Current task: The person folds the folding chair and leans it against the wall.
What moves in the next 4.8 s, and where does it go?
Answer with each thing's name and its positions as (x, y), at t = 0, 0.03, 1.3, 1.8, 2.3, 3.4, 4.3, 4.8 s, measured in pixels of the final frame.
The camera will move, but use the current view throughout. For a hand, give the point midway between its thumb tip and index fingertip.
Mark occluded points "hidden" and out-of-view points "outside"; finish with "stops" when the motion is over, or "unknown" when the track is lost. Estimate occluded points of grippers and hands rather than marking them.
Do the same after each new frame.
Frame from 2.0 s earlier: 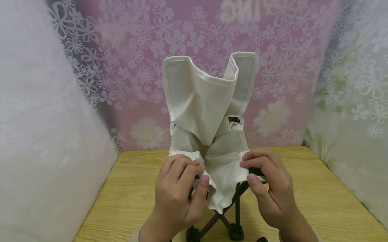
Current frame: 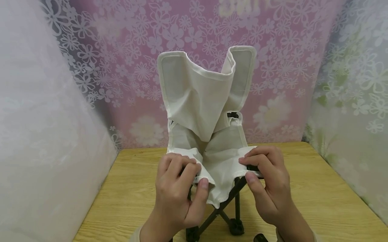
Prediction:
left hand: (206, 175) (206, 175) (209, 167) (211, 166) (214, 166) (218, 166) (204, 167) (194, 170)
right hand: (249, 166) (249, 165) (232, 162) (229, 162) (226, 163) (227, 164) (237, 162) (243, 167)

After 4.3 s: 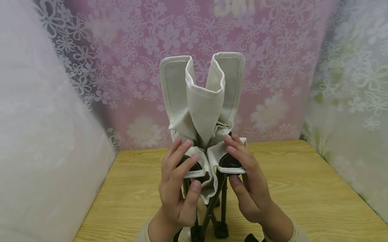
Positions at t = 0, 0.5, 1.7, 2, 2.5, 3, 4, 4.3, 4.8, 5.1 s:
left hand: (200, 167) (190, 170) (181, 181) (184, 185) (189, 188) (197, 194) (198, 201) stops
right hand: (233, 161) (239, 167) (245, 175) (243, 178) (237, 180) (232, 186) (224, 198) (223, 198) (222, 201) (221, 204)

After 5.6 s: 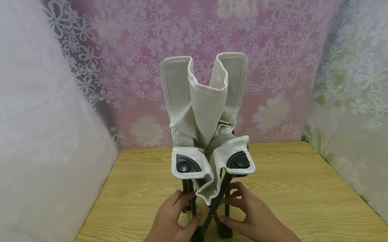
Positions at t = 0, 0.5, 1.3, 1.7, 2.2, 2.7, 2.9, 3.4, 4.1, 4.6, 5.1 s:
left hand: (203, 203) (204, 206) (206, 214) (205, 219) (206, 222) (206, 226) (207, 229) (207, 232) (208, 234) (206, 237) (203, 238)
right hand: (222, 208) (221, 213) (220, 218) (221, 222) (222, 226) (223, 229) (224, 230) (225, 232) (224, 233) (225, 234) (227, 233)

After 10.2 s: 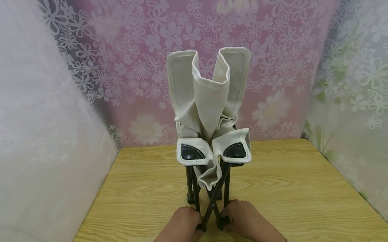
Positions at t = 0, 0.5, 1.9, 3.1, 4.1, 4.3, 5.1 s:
white folding chair with black legs: (211, 134) (211, 133) (212, 131) (213, 128) stops
left hand: (205, 232) (204, 231) (204, 226) (205, 221) (205, 219) stops
right hand: (227, 225) (226, 224) (226, 221) (226, 217) (226, 215) stops

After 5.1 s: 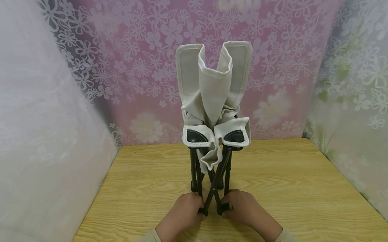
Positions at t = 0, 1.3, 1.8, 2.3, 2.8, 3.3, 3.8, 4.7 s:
left hand: (206, 216) (207, 212) (206, 209) (206, 208) (206, 207) (207, 205) stops
right hand: (226, 211) (225, 208) (225, 207) (224, 205) (224, 204) (224, 203) stops

